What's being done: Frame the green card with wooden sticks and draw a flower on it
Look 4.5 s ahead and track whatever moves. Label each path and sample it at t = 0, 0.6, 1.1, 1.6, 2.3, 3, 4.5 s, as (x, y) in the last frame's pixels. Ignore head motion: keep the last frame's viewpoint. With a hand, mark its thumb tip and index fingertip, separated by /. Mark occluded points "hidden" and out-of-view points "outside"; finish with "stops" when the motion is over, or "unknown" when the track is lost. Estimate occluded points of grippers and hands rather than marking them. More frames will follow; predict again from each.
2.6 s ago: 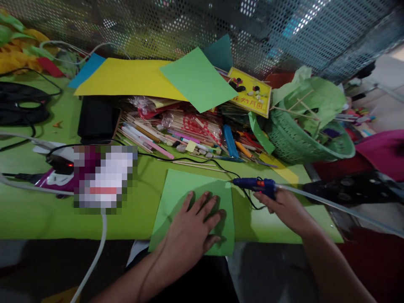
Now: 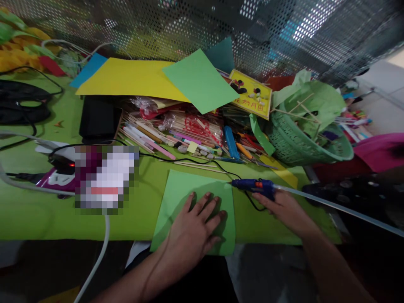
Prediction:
blue hot glue gun: (258, 186) (257, 186) (260, 187) (255, 186) (285, 179) (271, 180) (273, 183)
thin wooden stick: (198, 167) (198, 167) (198, 167) (198, 167) (198, 167) (198, 167) (212, 173)
left hand: (222, 237)/(226, 213) (222, 237)/(225, 214) (221, 236)/(226, 214) (221, 238)/(226, 214) (220, 237)/(225, 214) (218, 235)/(224, 213) (186, 177)/(184, 181)
right hand: (253, 193)/(258, 200) (253, 193)/(266, 205) (257, 193)/(265, 204) (250, 192)/(261, 203) (276, 184)/(269, 190) (278, 189)/(276, 186) (238, 177)/(236, 177)

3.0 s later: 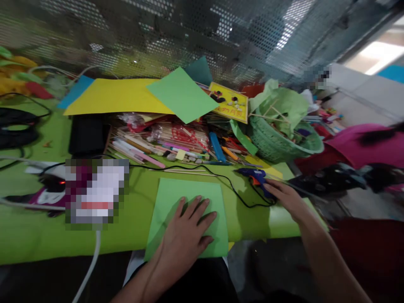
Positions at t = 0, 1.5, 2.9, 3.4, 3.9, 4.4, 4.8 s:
thin wooden stick: (191, 173) (201, 177) (192, 181) (193, 185) stops
left hand: (212, 237)/(216, 215) (174, 183)/(174, 188) (169, 206)/(173, 197) (171, 208)/(173, 197) (170, 208)/(172, 197) (173, 208)/(172, 198) (174, 207)/(172, 197)
right hand: (263, 186)/(262, 184) (223, 178)/(221, 178) (204, 184)/(200, 183) (202, 185)/(197, 185) stops

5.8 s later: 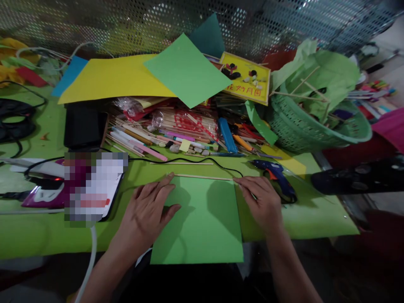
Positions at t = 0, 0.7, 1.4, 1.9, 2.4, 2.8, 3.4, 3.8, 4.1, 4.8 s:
green card: (200, 217) (200, 217) (200, 217) (200, 217) (200, 217) (200, 217) (200, 217) (200, 217) (203, 215) (205, 206)
thin wooden stick: (203, 178) (201, 177) (203, 178) (201, 178) (200, 178) (200, 178) (201, 179) (202, 177) (205, 173) (208, 163)
left hand: (176, 203)/(176, 190) (174, 203)/(174, 190) (173, 204)/(174, 191) (175, 201)/(172, 177) (175, 201)/(176, 179) (175, 201)/(175, 177) (178, 178)/(180, 173) (185, 176)/(181, 173) (191, 172)/(184, 178) (201, 161)/(199, 166)
right hand: (242, 186)/(233, 180) (233, 191)/(227, 181) (231, 192)/(226, 181) (225, 194)/(218, 180) (219, 195)/(215, 181) (219, 195)/(213, 180) (222, 179)/(221, 180) (223, 177)/(221, 179) (227, 173)/(222, 167) (212, 162)/(213, 166)

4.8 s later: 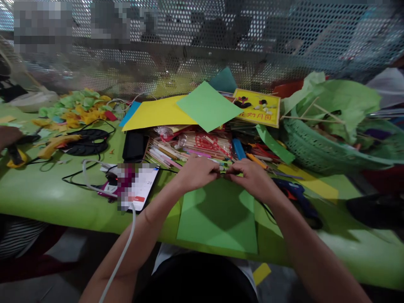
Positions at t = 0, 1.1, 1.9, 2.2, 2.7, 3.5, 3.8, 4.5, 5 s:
green card: (218, 212) (218, 209) (221, 200) (220, 203) (219, 199) (218, 196) (219, 202) (222, 213) (220, 217)
thin wooden stick: (222, 175) (219, 174) (221, 168) (222, 169) (221, 166) (221, 164) (222, 168) (223, 177) (222, 180)
left hand: (216, 173)/(214, 177) (209, 174)/(209, 176) (203, 165)/(202, 168) (204, 166)/(202, 168) (202, 164)/(200, 166) (199, 162)/(197, 164) (202, 165)/(200, 167) (209, 174)/(210, 176) (211, 177)/(212, 179)
right hand: (225, 174)/(227, 178) (231, 174)/(233, 174) (238, 169)/(241, 172) (237, 171)/(241, 174) (240, 168)/(243, 173) (247, 163)/(252, 170) (242, 170)/(243, 175) (234, 179)/(237, 182) (230, 181)/(232, 184)

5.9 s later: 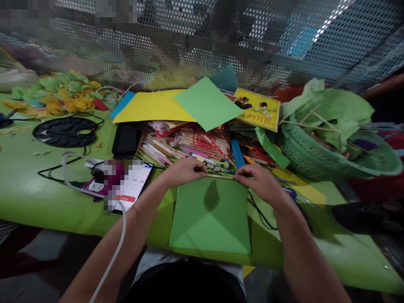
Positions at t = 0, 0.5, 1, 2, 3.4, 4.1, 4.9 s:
green card: (211, 213) (211, 209) (212, 214) (209, 231) (210, 234) stops
thin wooden stick: (216, 177) (214, 173) (212, 176) (180, 213) (176, 225) stops
thin wooden stick: hidden hidden hidden hidden (205, 180) (243, 170) (217, 188)
left hand: (205, 174)/(205, 177) (206, 173)/(204, 176) (208, 177)/(208, 180) (185, 203)/(184, 199) (187, 201)/(191, 193) (212, 181)/(214, 183) (206, 181)/(209, 180)
right hand: (233, 175)/(237, 180) (238, 170)/(241, 176) (236, 170)/(238, 175) (249, 192)/(249, 179) (229, 184)/(230, 189) (257, 189)/(257, 179) (230, 193)/(226, 191)

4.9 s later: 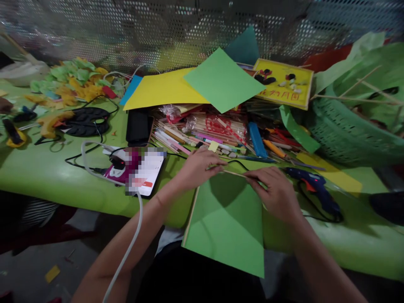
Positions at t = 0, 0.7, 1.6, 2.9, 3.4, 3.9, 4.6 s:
thin wooden stick: (234, 173) (227, 174) (227, 174) (228, 173) (233, 174) (231, 173) (259, 173)
left hand: (221, 166)/(225, 166) (201, 163)/(203, 165) (202, 166)/(204, 167) (203, 167)/(202, 168) (203, 165)/(202, 167) (203, 165)/(202, 167) (257, 168)/(252, 171)
right hand: (248, 179)/(243, 177) (242, 177)/(238, 177) (239, 176)/(234, 176) (243, 173)/(237, 172) (270, 179)/(267, 180) (265, 178)/(261, 182) (268, 168)/(264, 171)

